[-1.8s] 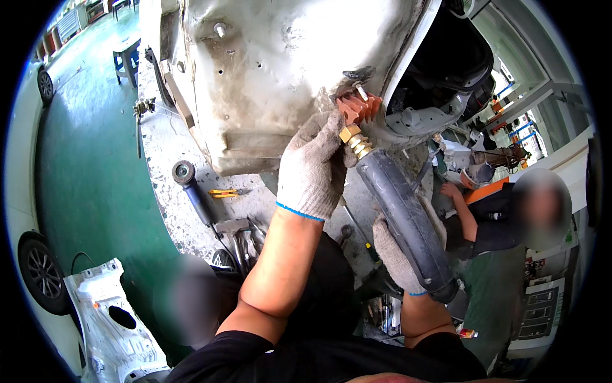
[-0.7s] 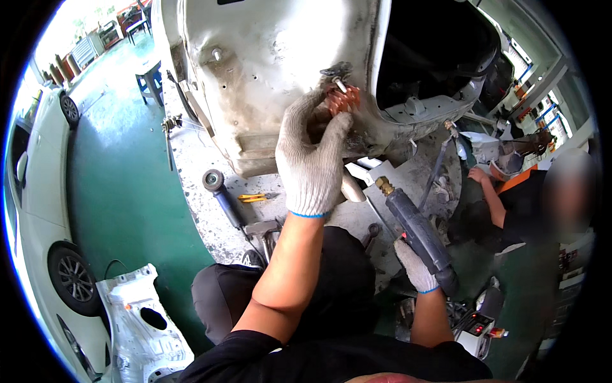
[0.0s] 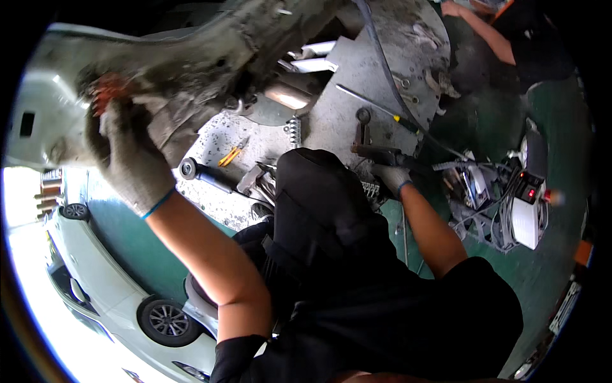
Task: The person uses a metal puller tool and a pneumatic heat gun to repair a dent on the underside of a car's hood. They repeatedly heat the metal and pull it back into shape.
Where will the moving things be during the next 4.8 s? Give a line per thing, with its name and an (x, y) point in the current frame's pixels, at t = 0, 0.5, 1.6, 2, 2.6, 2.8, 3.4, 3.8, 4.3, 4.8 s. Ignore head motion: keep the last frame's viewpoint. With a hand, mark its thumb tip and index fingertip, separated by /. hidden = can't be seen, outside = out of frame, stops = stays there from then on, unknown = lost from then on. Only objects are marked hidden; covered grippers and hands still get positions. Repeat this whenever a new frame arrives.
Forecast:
black spot welding gun with brass tip: (384, 155) (352, 146) hidden hidden hidden hidden hidden hidden hidden hidden
thin L-shaped metal rod: hidden hidden (279, 137) (144, 151) (125, 141) (125, 138) (127, 139) (129, 106) (134, 57) (138, 42)
left hand: (112, 111)/(100, 104) (106, 160)/(90, 147) (219, 188)/(210, 172) (150, 184)/(151, 172) (125, 186)/(126, 180) (120, 180)/(121, 174) (129, 180)/(133, 171) (125, 158)/(122, 149) (74, 129)/(91, 111) (101, 154)/(109, 134)
right hand: (373, 169)/(377, 162) (349, 152)/(358, 158) (271, 142)/(274, 137) (139, 162)/(144, 154) (115, 146)/(121, 155) (113, 137)/(117, 144) (114, 127)/(121, 136) (126, 127)/(129, 128) (195, 124)/(191, 124) (328, 119)/(326, 118)

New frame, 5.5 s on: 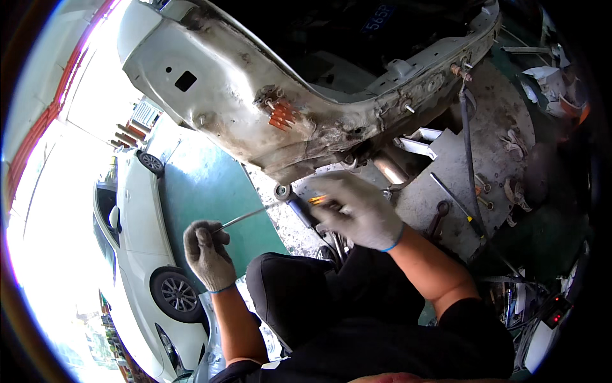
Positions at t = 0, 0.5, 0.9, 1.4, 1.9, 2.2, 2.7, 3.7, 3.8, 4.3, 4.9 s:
thin L-shaped metal rod: (244, 217) (338, 62) (345, 54) (346, 55) (321, 67) (316, 73) (301, 93) (268, 146) (268, 146) (268, 146) (257, 140)
left hand: (203, 227)/(209, 221) (260, 166)/(258, 154) (274, 165)/(278, 157) (287, 160)/(290, 154) (293, 159)/(297, 155) (297, 161)/(300, 156) (298, 161)/(300, 156) (306, 162)/(306, 155) (316, 167)/(314, 159) (321, 195)/(325, 185) (233, 165)/(253, 156)
right hand: (320, 213)/(315, 186) (346, 47)/(337, 45) (359, 32)/(356, 29) (359, 36)/(356, 34) (336, 45)/(334, 50) (334, 49)/(334, 57) (321, 70)/(330, 78) (351, 90)/(349, 81) (397, 130)/(393, 124) (419, 277)/(426, 271) (413, 259)/(424, 256)

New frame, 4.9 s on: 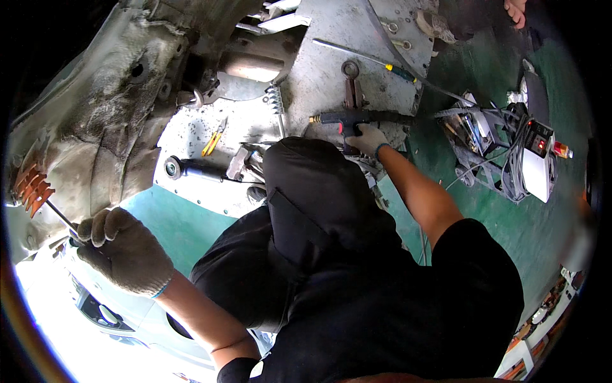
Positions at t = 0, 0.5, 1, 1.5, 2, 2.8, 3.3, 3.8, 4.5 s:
thin L-shaped metal rod: (63, 218) (56, 154) (87, 174) (122, 146) (132, 173) (127, 150) (114, 145) (94, 157) (92, 195)
steel slide hammer puller: hidden hidden hidden (377, 143) (353, 175) (426, 243) (390, 269) (404, 261) (396, 257)
left hand: (77, 261)/(77, 236) (69, 239)/(66, 185) (69, 198)/(75, 148) (122, 200)/(159, 156) (134, 208)/(134, 193) (118, 175)/(127, 119) (103, 170)/(110, 108) (87, 177)/(87, 115) (71, 167)/(65, 133)
right hand: (348, 141)/(359, 129) (366, 146)/(368, 136) (377, 169)/(377, 155) (422, 177)/(421, 150) (476, 307)/(497, 235) unknown

